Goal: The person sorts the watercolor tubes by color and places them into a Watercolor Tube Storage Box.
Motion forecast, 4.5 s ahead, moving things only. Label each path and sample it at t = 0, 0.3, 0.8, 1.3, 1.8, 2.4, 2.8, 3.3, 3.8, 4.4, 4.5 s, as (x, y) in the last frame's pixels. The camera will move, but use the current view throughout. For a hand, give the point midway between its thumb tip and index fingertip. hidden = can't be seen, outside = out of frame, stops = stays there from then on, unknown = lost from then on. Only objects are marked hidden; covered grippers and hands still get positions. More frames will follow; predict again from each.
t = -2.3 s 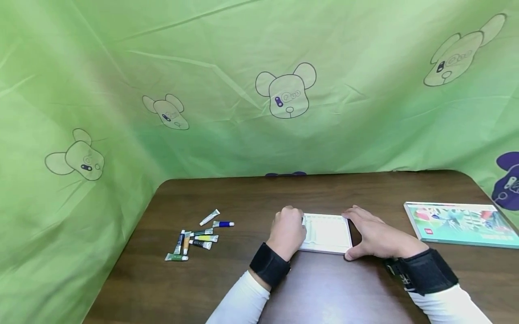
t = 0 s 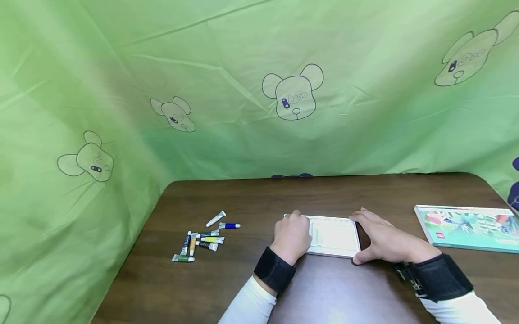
left hand: (311, 233) (312, 234) (312, 225) (270, 213) (207, 225) (209, 245) (206, 244) (205, 245) (211, 247) stops

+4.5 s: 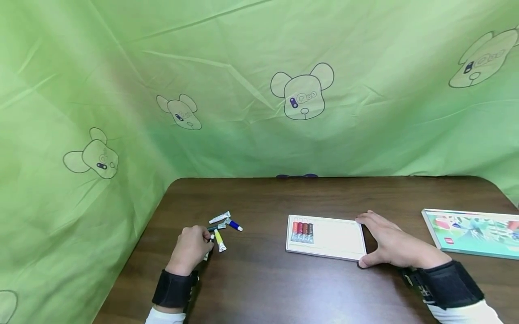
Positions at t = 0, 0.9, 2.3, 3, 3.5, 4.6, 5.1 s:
black paint tube: (209, 245) (257, 233) (317, 225) (317, 230) stops
left hand: (214, 245) (264, 235) (325, 224) (324, 234) stops

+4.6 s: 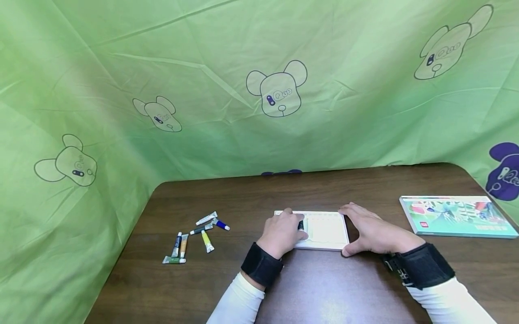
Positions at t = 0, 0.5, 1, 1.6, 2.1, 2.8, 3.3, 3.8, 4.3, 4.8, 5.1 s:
left hand: (311, 228) (310, 227) (310, 226) (310, 226) (306, 222) (213, 210) (214, 215) stops

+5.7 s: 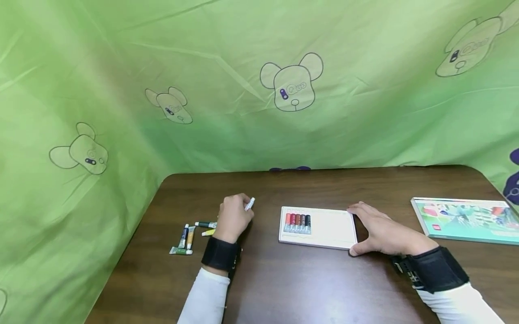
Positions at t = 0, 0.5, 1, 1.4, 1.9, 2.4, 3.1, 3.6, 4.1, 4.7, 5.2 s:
white paint tube: (250, 204) (295, 211) (314, 219) hidden hidden hidden hidden (314, 223) stops
left hand: (253, 208) (301, 212) (317, 221) (319, 227) (321, 225) (321, 228) (321, 219) (318, 214) (294, 207) (234, 219) (238, 220)

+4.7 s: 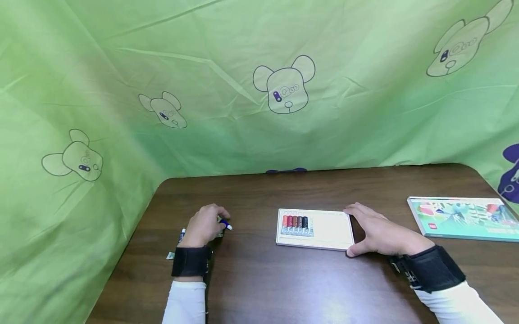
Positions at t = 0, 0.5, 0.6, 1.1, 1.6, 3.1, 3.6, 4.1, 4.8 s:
bright blue paint tube: (225, 223) (229, 222) (229, 222) (226, 221) (224, 222) (246, 218) (267, 218) (296, 220) (308, 221)
left hand: (231, 223) (235, 223) (234, 222) (229, 218) (209, 221) (252, 220) (273, 218) (304, 218) (321, 225)

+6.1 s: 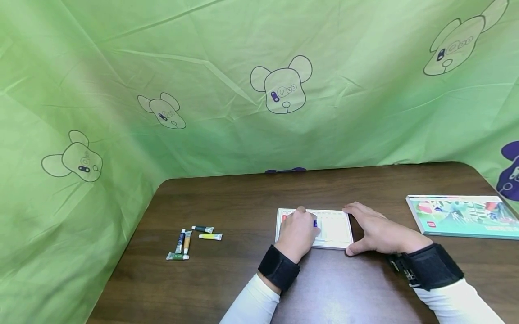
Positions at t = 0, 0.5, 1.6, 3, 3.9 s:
left hand: (322, 231) (323, 231) (309, 214) (253, 212) (186, 237)

